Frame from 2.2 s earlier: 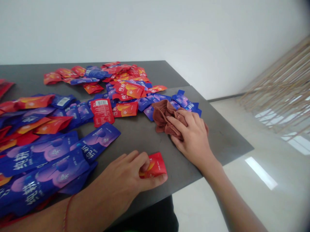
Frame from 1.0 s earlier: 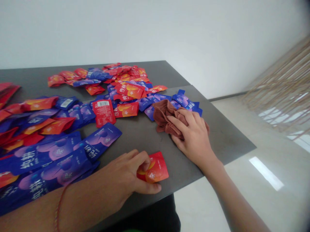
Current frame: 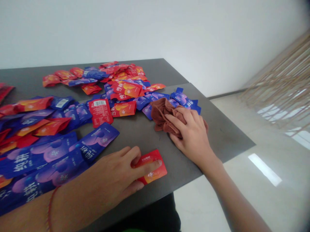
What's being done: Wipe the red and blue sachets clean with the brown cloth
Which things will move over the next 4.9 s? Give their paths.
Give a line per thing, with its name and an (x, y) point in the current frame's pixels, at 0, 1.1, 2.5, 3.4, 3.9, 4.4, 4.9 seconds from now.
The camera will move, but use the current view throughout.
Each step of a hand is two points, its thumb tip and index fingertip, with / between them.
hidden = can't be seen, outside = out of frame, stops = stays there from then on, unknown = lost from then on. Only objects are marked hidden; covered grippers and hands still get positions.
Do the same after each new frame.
brown cloth: (167, 116) (167, 116) (174, 114) (178, 114) stops
red sachet: (149, 168) (148, 168) (148, 123) (145, 126) stops
red sachet: (91, 89) (91, 89) (91, 89) (91, 89) (91, 105) (92, 145) (126, 169)
left hand: (139, 176)/(158, 169) (128, 172)/(165, 173) (145, 134)/(142, 121) (92, 98)/(90, 91) (92, 98)/(90, 90) (76, 118)/(77, 132) (121, 145)/(120, 154)
right hand: (171, 131)/(166, 117) (170, 131)/(166, 116) (177, 124)/(176, 112) (181, 123)/(181, 113) (181, 123)/(180, 114) (181, 122)/(181, 112) (181, 123)/(182, 112)

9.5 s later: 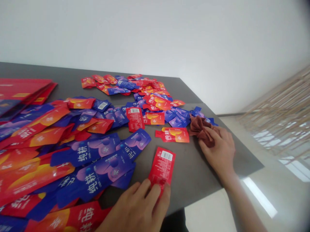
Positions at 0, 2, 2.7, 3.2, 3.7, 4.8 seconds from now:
brown cloth: (201, 130) (203, 130) (203, 130) (233, 127) (161, 179) (163, 171)
red sachet: (162, 169) (160, 170) (160, 171) (162, 170) (165, 157) (156, 193)
left hand: (161, 204)/(168, 189) (148, 205)/(154, 200) (149, 208)/(154, 201) (156, 229)/(161, 208) outside/(163, 212) (156, 229)/(161, 209)
right hand: (201, 138)/(204, 128) (201, 138)/(203, 128) (202, 139)/(203, 128) (228, 137)/(235, 122) (162, 200)/(153, 186) (167, 188)/(156, 177)

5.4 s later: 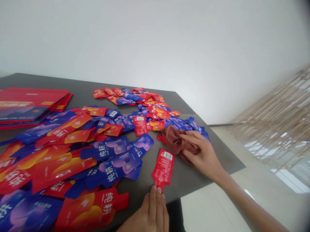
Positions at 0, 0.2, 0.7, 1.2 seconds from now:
brown cloth: (180, 141) (196, 134) (199, 138) (197, 138)
left hand: (161, 213)/(164, 199) (167, 211)/(167, 196) (170, 215)/(175, 183) (167, 213)/(172, 181)
right hand: (185, 149)/(178, 137) (200, 142)/(199, 131) (203, 147)/(205, 137) (201, 148)/(202, 138)

